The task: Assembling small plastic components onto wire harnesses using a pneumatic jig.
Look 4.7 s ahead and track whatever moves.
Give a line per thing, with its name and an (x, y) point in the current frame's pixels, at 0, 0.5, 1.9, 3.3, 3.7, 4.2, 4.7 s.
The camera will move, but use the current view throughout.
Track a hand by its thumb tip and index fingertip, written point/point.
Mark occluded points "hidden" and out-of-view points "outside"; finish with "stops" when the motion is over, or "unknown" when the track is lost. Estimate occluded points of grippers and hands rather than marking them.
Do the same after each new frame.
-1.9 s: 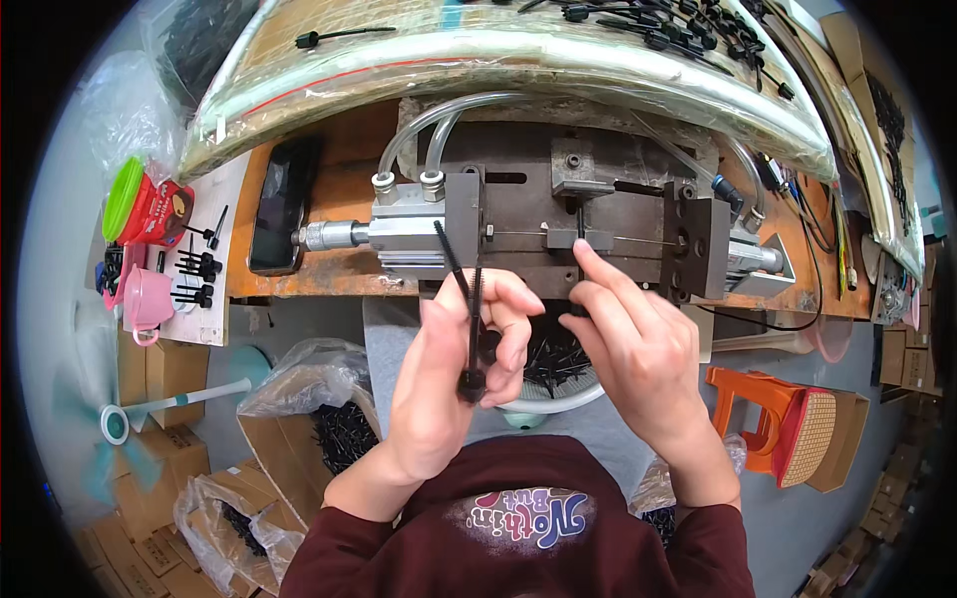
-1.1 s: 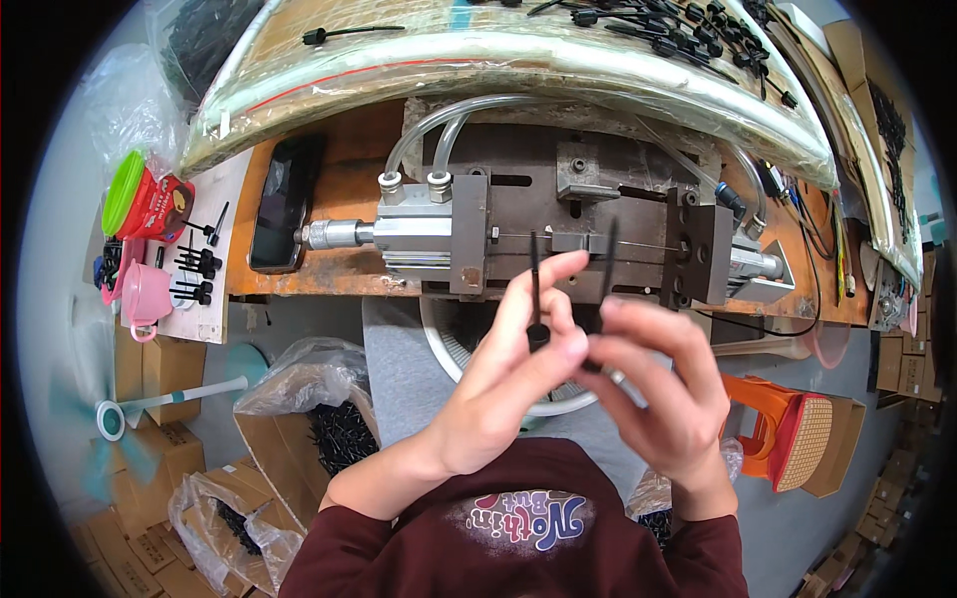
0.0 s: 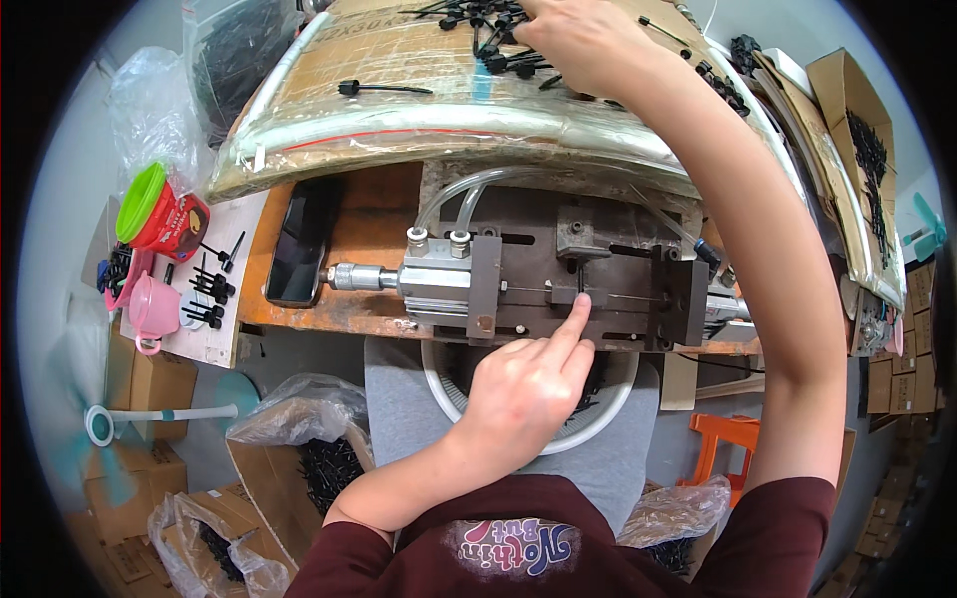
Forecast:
bunch of black plastic stems: (526, 21) (602, 33) (695, 293) (687, 348) (676, 359) (723, 346) (652, 355)
black plastic stem with knob: hidden hidden hidden (580, 289) (580, 316) hidden hidden
black plastic stem with knob: hidden hidden hidden (652, 362) (645, 379) (582, 299) (579, 310)
left hand: (574, 376)/(580, 355) (573, 371)/(576, 349) (571, 396)/(578, 367) (574, 370)/(577, 343) (600, 437)/(628, 407) (572, 381)/(577, 355) (612, 434)/(619, 380)
right hand: (546, 47)/(545, 42) (589, 41)/(583, 26) (698, 283)/(694, 267) (687, 333)/(680, 323) (666, 341)/(654, 335) (700, 327)/(711, 302) (649, 371)/(653, 323)

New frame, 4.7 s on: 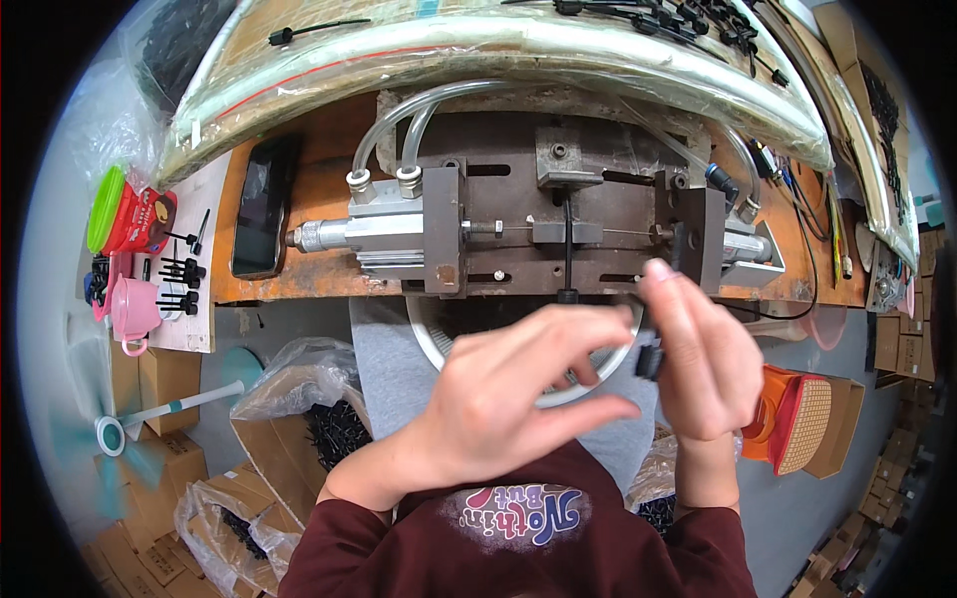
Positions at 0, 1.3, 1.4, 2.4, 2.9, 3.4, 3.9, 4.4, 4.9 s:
black plastic stem with knob: hidden (665, 306) (670, 306) (572, 229) (570, 223) hidden hidden hidden hidden
bunch of black plastic stems: hidden hidden hidden (601, 4) outside outside (708, 274) (739, 240) (725, 280)
black plastic stem with knob: hidden hidden hidden hidden hidden hidden hidden (583, 328) (569, 226)
left hand: (614, 402)/(621, 339) (555, 290)/(587, 214) (543, 289)/(587, 218) (573, 324)/(573, 294) (572, 319)/(570, 294) (595, 369)/(592, 310) (577, 354)/(592, 282) (562, 400)/(579, 367) (564, 323)/(568, 290)
right hand: (657, 325)/(661, 267) (637, 288)/(666, 191) (641, 279)/(666, 185) (632, 15)/outside (645, 17)/outside outside (641, 291)/(639, 254) (724, 231)/(715, 212) (739, 263)/(718, 248)

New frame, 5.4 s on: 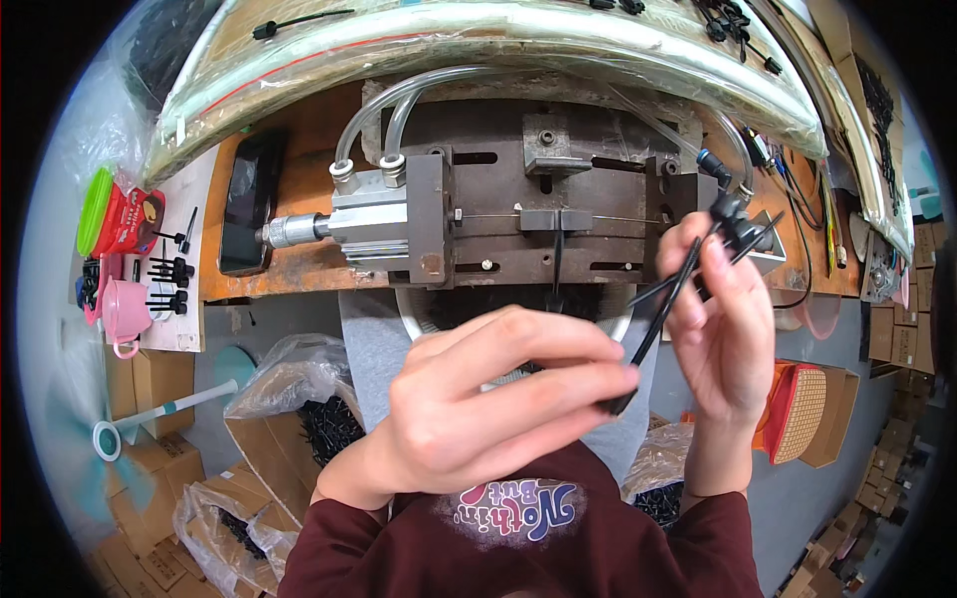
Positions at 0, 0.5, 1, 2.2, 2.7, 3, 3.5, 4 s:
bunch of black plastic stems: (725, 242) (730, 317) (645, 356) hidden hidden hidden hidden hidden
black plastic stem with knob: (655, 329) (553, 217) (556, 251) hidden hidden hidden hidden hidden
black plastic stem with knob: hidden hidden (614, 301) (555, 227) (559, 227) hidden hidden hidden
black plastic stem with knob: hidden hidden hidden (738, 290) (663, 265) (552, 220) (558, 208) hidden
left hand: (582, 397)/(612, 358) (549, 313)/(556, 279) (587, 376)/(605, 332) (558, 321)/(562, 288) (602, 352)/(619, 300) (552, 329)/(557, 293) (557, 309)/(557, 285) (592, 310)/(590, 243)
right hand: (721, 242)/(685, 228) (688, 281)/(702, 250) (629, 319)/(633, 270) (771, 280)/(688, 276) (664, 250)/(635, 269) (612, 37)/(641, 9) (571, 3)/outside (616, 8)/outside

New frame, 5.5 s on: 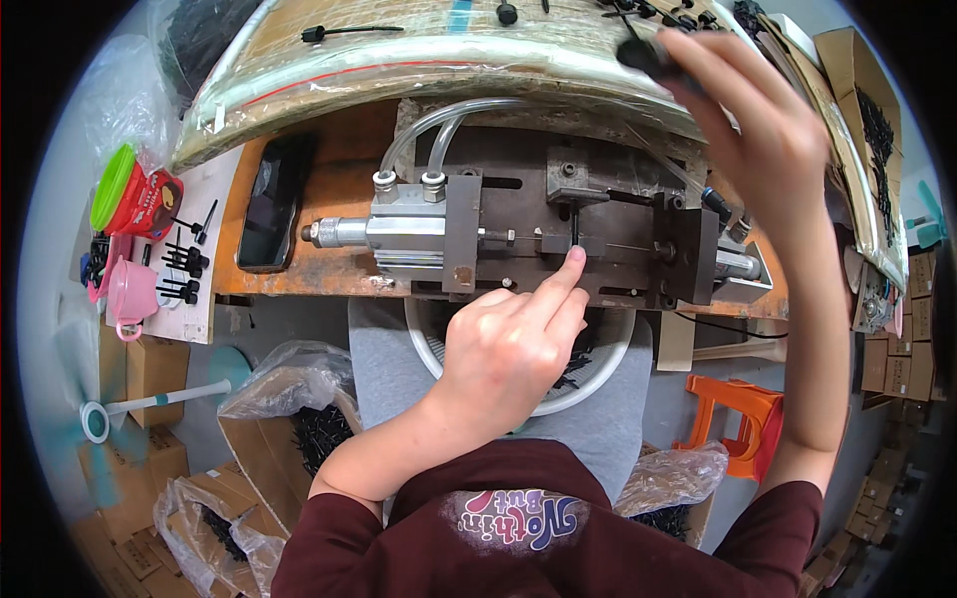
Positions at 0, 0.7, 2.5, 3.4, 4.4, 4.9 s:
bunch of black plastic stems: (652, 60) (731, 291) hidden hidden hidden hidden
black plastic stem with knob: hidden hidden (758, 272) (567, 241) hidden hidden
black plastic stem with knob: hidden hidden hidden (512, 15) (568, 237) (579, 236)
bunch of black plastic stems: hidden hidden hidden hidden (591, 7) outside
left hand: (570, 328)/(575, 296) (570, 339)/(575, 307) (565, 333)/(572, 305) (524, 26)/outside (557, 334)/(564, 310) (586, 333)/(591, 284)
right hand: (681, 84)/(661, 42) (688, 292)/(708, 276) (825, 280)/(711, 214) (565, 331)/(582, 309) (596, 26)/outside outside/(675, 7)

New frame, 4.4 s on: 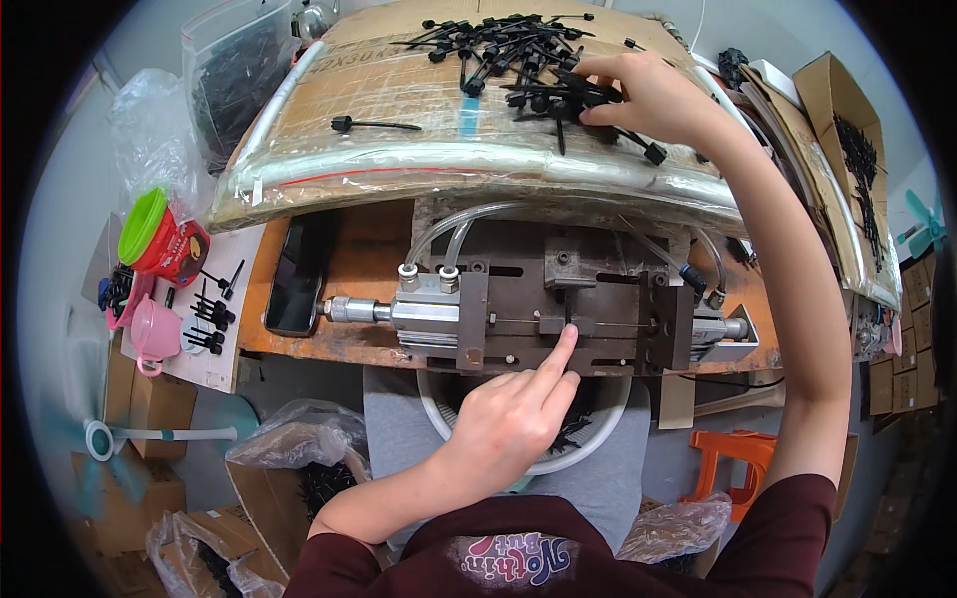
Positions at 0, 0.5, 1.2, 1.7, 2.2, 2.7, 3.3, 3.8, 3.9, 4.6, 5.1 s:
bunch of black plastic stems: (591, 96) (685, 78) hidden hidden hidden hidden hidden hidden hidden hidden hidden
black plastic stem with knob: hidden hidden (563, 339) (572, 318) hidden hidden hidden hidden hidden hidden hidden
black plastic stem with knob: hidden hidden (701, 320) (640, 350) (564, 326) (571, 314) hidden hidden hidden hidden hidden
bunch of black plastic stems: hidden hidden hidden (553, 111) (553, 111) (548, 102) (655, 48) (664, 280) (679, 281) (689, 347) (703, 329)
black plastic stem with knob: hidden hidden hidden hidden hidden hidden hidden hidden (594, 360) (573, 319) hidden
left hand: (559, 402)/(564, 381) (583, 401)/(586, 359) (557, 411)/(568, 385) (582, 403)/(598, 370) (554, 404)/(561, 379) (562, 395)/(567, 376) (590, 387)/(588, 320) (561, 373)/(576, 327) (569, 415)/(580, 370) (580, 396)/(580, 369) (568, 442)/(576, 413)
right hand: (595, 115)/(582, 75) (656, 76)/(662, 95) (668, 323)/(663, 315) (637, 330)/(646, 334) (585, 116)/(558, 64) (572, 120)/(544, 95) (649, 47)/(643, 38) (667, 260)/(648, 227) (691, 259)/(673, 228) (672, 347)/(694, 313) (693, 328)/(712, 301)

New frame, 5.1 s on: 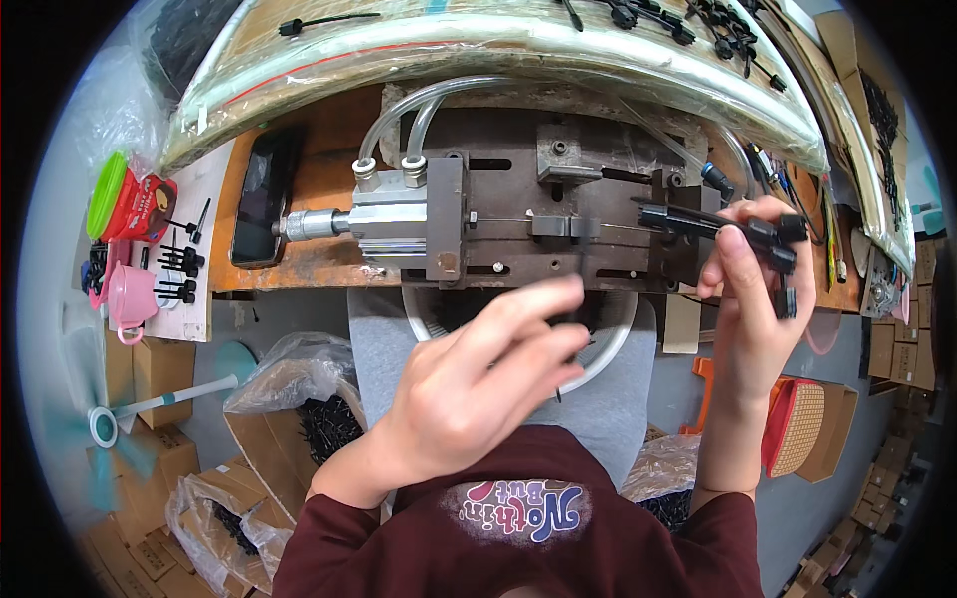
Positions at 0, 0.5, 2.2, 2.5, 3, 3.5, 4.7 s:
bunch of black plastic stems: (733, 239) (700, 306) (745, 279) (734, 306) (660, 337) (687, 333) hidden
black plastic stem with knob: (580, 269) (566, 221) hidden hidden hidden hidden hidden
black plastic stem with knob: hidden hidden (568, 258) (568, 220) (565, 255) hidden hidden
black plastic stem with knob: hidden hidden hidden hidden (612, 313) (569, 225) hidden
black plastic stem with knob: hidden hidden hidden hidden hidden (678, 331) (570, 223)
left hand: (568, 370)/(577, 336) (577, 325)/(581, 282) (563, 348)/(577, 310) (562, 313)/(569, 281) (599, 383)/(603, 325) (563, 319)/(572, 282) (563, 318)/(569, 284)
right hand: (719, 237)/(741, 208) (658, 298)/(698, 278) (734, 261)/(731, 241) (705, 290)/(712, 267) (647, 318)/(637, 267) (668, 308)/(675, 265) (637, 427)/(731, 233)

